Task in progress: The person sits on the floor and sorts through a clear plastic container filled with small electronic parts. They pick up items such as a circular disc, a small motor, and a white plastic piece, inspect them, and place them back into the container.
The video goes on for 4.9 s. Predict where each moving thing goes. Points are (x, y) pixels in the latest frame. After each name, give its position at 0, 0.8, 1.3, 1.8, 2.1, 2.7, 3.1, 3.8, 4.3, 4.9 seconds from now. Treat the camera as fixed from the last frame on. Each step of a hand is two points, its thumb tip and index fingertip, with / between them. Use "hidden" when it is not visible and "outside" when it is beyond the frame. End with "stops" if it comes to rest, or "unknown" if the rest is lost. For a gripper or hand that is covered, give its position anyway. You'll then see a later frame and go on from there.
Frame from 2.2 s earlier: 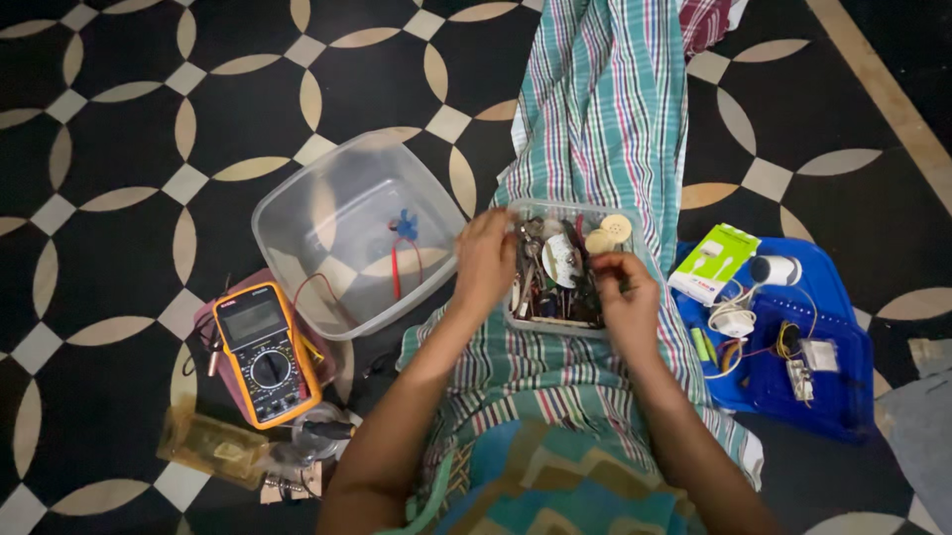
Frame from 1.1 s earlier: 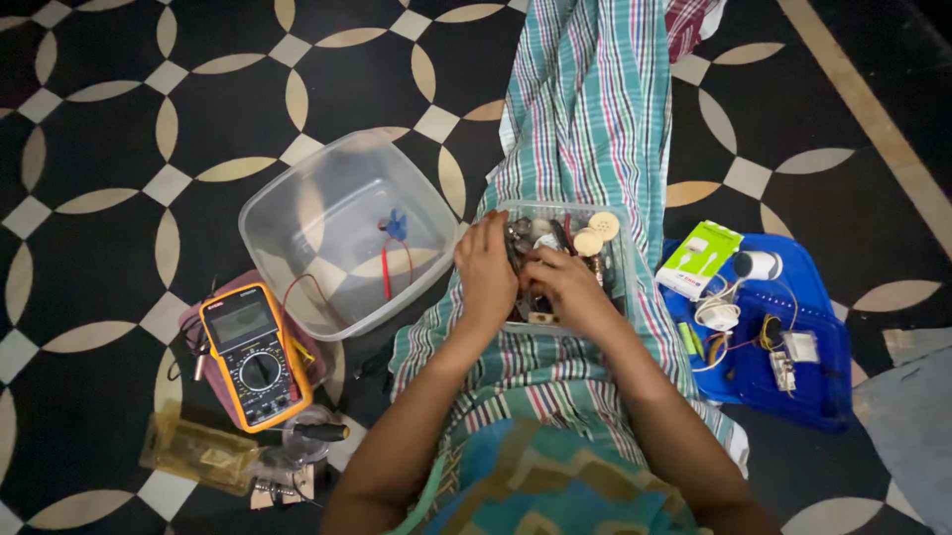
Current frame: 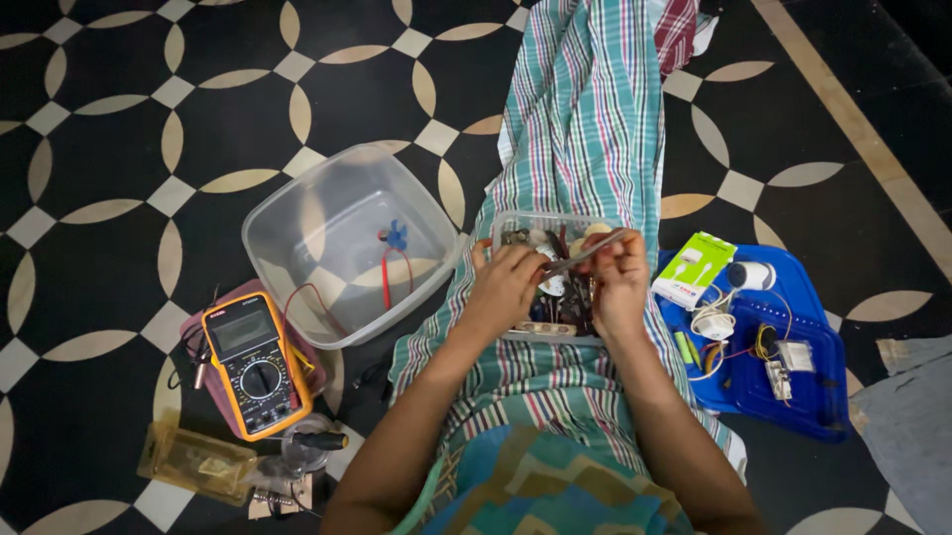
metal tweezers: (583, 253) (639, 260) (573, 309) (558, 242) (609, 244) (613, 266) (627, 262) stops
metal tweezers: hidden hidden (535, 254) (473, 232) hidden hidden hidden hidden hidden hidden
left hand: (538, 273)/(543, 262) (535, 251)/(536, 232) (552, 263)/(557, 254) (497, 237)/(503, 240) (524, 243)/(518, 228) (533, 265)/(521, 217) (527, 270)/(526, 243) (537, 277)/(541, 263) (535, 284)/(553, 252) (528, 291)/(545, 244)
right hand: (603, 243)/(608, 242) (656, 237)/(645, 240) (560, 264)/(562, 257) (584, 263)/(574, 244) (624, 242)/(617, 242) (618, 257)/(618, 258) (620, 259)/(622, 250) (637, 259)/(630, 257) stops

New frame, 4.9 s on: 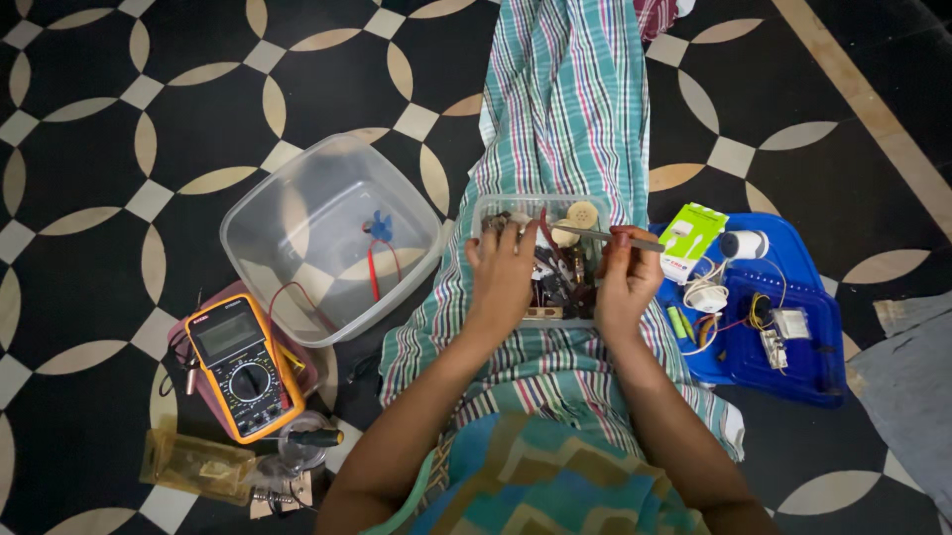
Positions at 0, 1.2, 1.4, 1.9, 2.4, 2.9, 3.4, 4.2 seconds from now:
left hand: (515, 274)/(530, 225) (519, 277)/(532, 254) (522, 274)/(532, 242) (508, 266)/(517, 222) (511, 256)/(507, 218) (524, 289)/(540, 220) (557, 276)/(511, 202) (516, 257)/(528, 246)
right hand: (621, 237)/(617, 233) (613, 236)/(610, 235) (612, 237)/(610, 236) (613, 238)/(611, 238) (615, 238)/(611, 236) (610, 239)/(609, 235) (613, 238)/(611, 235) (647, 245)/(639, 239)

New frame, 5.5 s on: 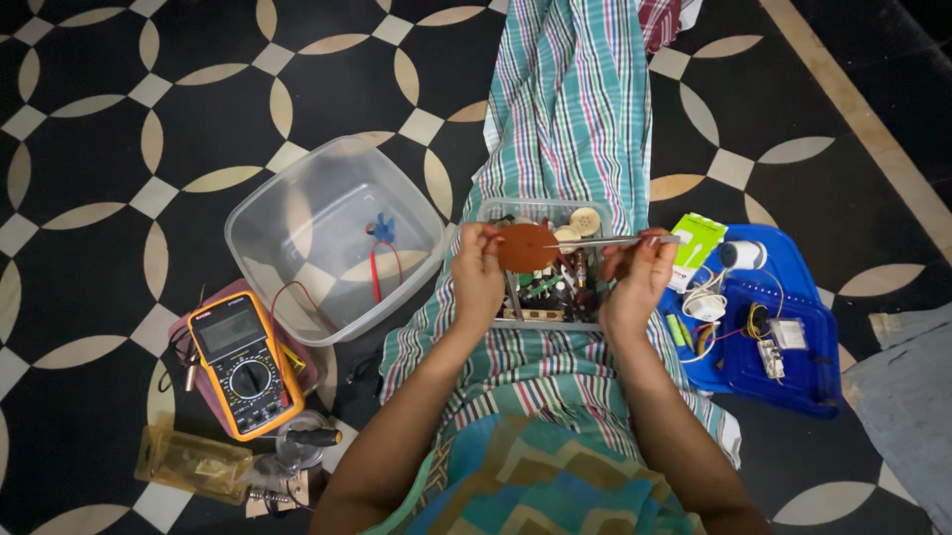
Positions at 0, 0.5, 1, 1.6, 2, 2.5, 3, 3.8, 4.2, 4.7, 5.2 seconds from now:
round circuit disc, white with brown back: (525, 248) (535, 249) (546, 251) (553, 244) (560, 261) (542, 234) (528, 226) (527, 223) (521, 216) (531, 222) (558, 266)
metal tweezers: (610, 241) (574, 248) (567, 255) (580, 248) (578, 261) (551, 223) (535, 213) (525, 211) (513, 202) (526, 209) (558, 264)
left hand: (492, 238)/(491, 231) (506, 241)/(504, 237) (525, 231)/(536, 231) (531, 244)/(528, 240) (536, 250)/(543, 246) (521, 245)/(527, 238) (513, 242)/(515, 231) (515, 244)/(512, 238) (511, 237)/(511, 235) (513, 237)/(516, 240) (531, 255)/(533, 257)
right hand: (653, 238)/(644, 236) (578, 249)/(579, 243) (570, 257)/(569, 250) (582, 243)/(591, 242) (587, 244)/(587, 226) (578, 253)/(575, 236) (583, 263)/(587, 252) (550, 261)/(555, 255) (554, 260)/(556, 257) (604, 242)/(605, 235) (607, 232)/(588, 229)

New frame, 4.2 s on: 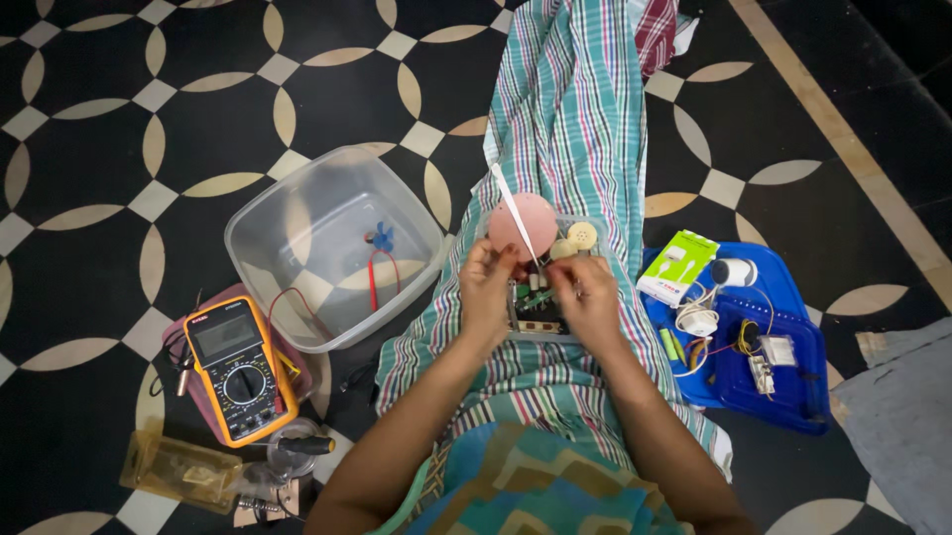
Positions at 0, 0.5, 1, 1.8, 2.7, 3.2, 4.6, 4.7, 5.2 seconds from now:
round circuit disc, white with brown back: (522, 227) (532, 234) (559, 277) (570, 274) (574, 273) (542, 263) (486, 237) (505, 254) (535, 280)
metal tweezers: (515, 214) (527, 221) (558, 276) (569, 275) (573, 274) (529, 264) (622, 247) (614, 251) (615, 252)
left hand: (512, 248)/(512, 246) (514, 248)/(517, 251) (531, 266)/(533, 269) (529, 268)/(531, 237) (547, 289)/(557, 278) (511, 263)/(508, 261) (484, 243)/(452, 217) (501, 258)/(477, 227) (503, 268)/(498, 247)
right hand: (554, 271)/(556, 269) (603, 255)/(605, 248) (606, 246)/(588, 242) (600, 246)/(598, 244) (604, 242)/(596, 243) (589, 249)/(578, 251) (647, 244)/(645, 253) (640, 246)/(640, 258) (643, 257)/(647, 262)

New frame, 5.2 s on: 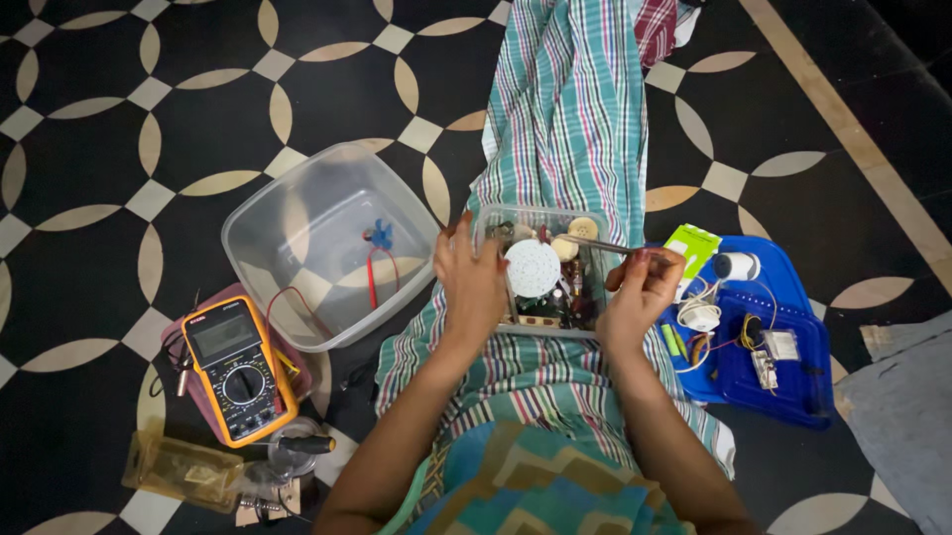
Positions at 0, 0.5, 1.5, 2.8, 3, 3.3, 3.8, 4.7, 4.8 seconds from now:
metal tweezers: (614, 248) (579, 246) (585, 244) (586, 258) (585, 259) (538, 248) (461, 231) (457, 223) (458, 223)
metal tweezers: (512, 305) (501, 276) (481, 220) hidden hidden (520, 299) (540, 287) (580, 265) (578, 272)
left hand: (502, 265)/(497, 243) (533, 289)/(489, 263) (489, 237)/(475, 238) (531, 276)/(529, 235) (544, 285)/(545, 251) (512, 258)/(513, 246) (489, 252)/(486, 240) (473, 231)/(490, 224) (494, 237)/(502, 227)
right hand: (643, 253)/(647, 258) (593, 250)/(597, 253) (605, 258)/(611, 262) (626, 252)/(627, 255) (611, 254)/(612, 254) (587, 259)/(586, 242) (536, 311)/(527, 295) (615, 255)/(625, 256) (619, 254)/(632, 254)

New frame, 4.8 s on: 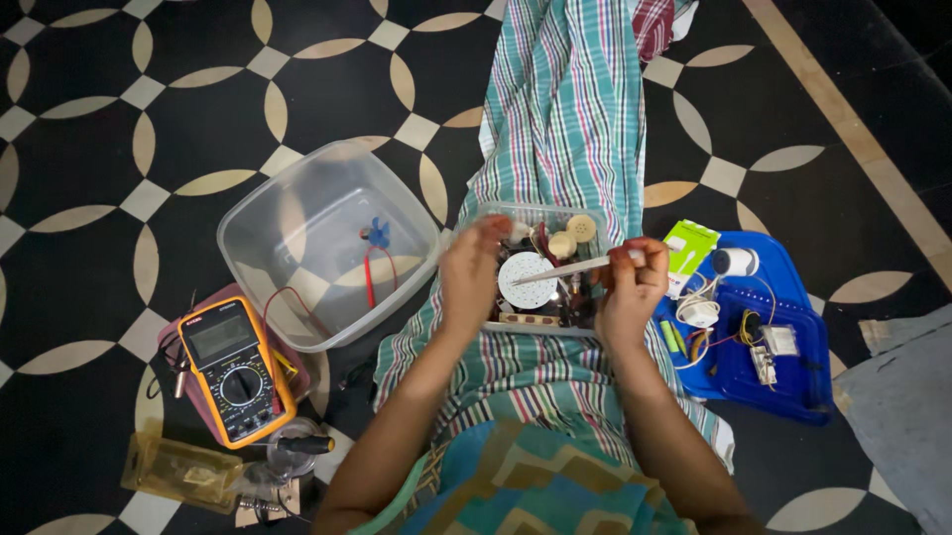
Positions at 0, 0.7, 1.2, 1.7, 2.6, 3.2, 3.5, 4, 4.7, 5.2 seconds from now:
round circuit disc, white with brown back: (527, 279) (527, 279) (527, 279) (540, 257) (553, 269) (541, 263) (548, 265) (550, 256) (553, 261) (511, 228)
metal tweezers: (457, 220) (467, 217) (457, 222) (485, 229) (517, 241) (500, 236) (507, 236) (500, 232) (503, 245) (469, 237)
metal tweezers: (577, 267) (484, 232) (478, 241) (495, 229) (532, 238) (512, 236) (516, 236) hidden hidden (481, 228)
left hand: (492, 233)/(500, 223) (491, 223)/(494, 221) (480, 227)/(486, 230) (517, 236)/(515, 234) (540, 263)/(539, 255) (531, 256)/(531, 249) (532, 257)/(535, 249) (533, 250)/(533, 242) (540, 257)/(538, 251) (499, 233)/(500, 237)
right hand: (618, 249)/(632, 249) (559, 264)/(564, 250) (533, 289)/(548, 248) (556, 257)/(570, 251) (604, 250)/(631, 235) (576, 258)/(573, 237) (585, 250)/(575, 234) (578, 252)/(571, 249) (555, 274)/(548, 271) (573, 273)/(565, 260)

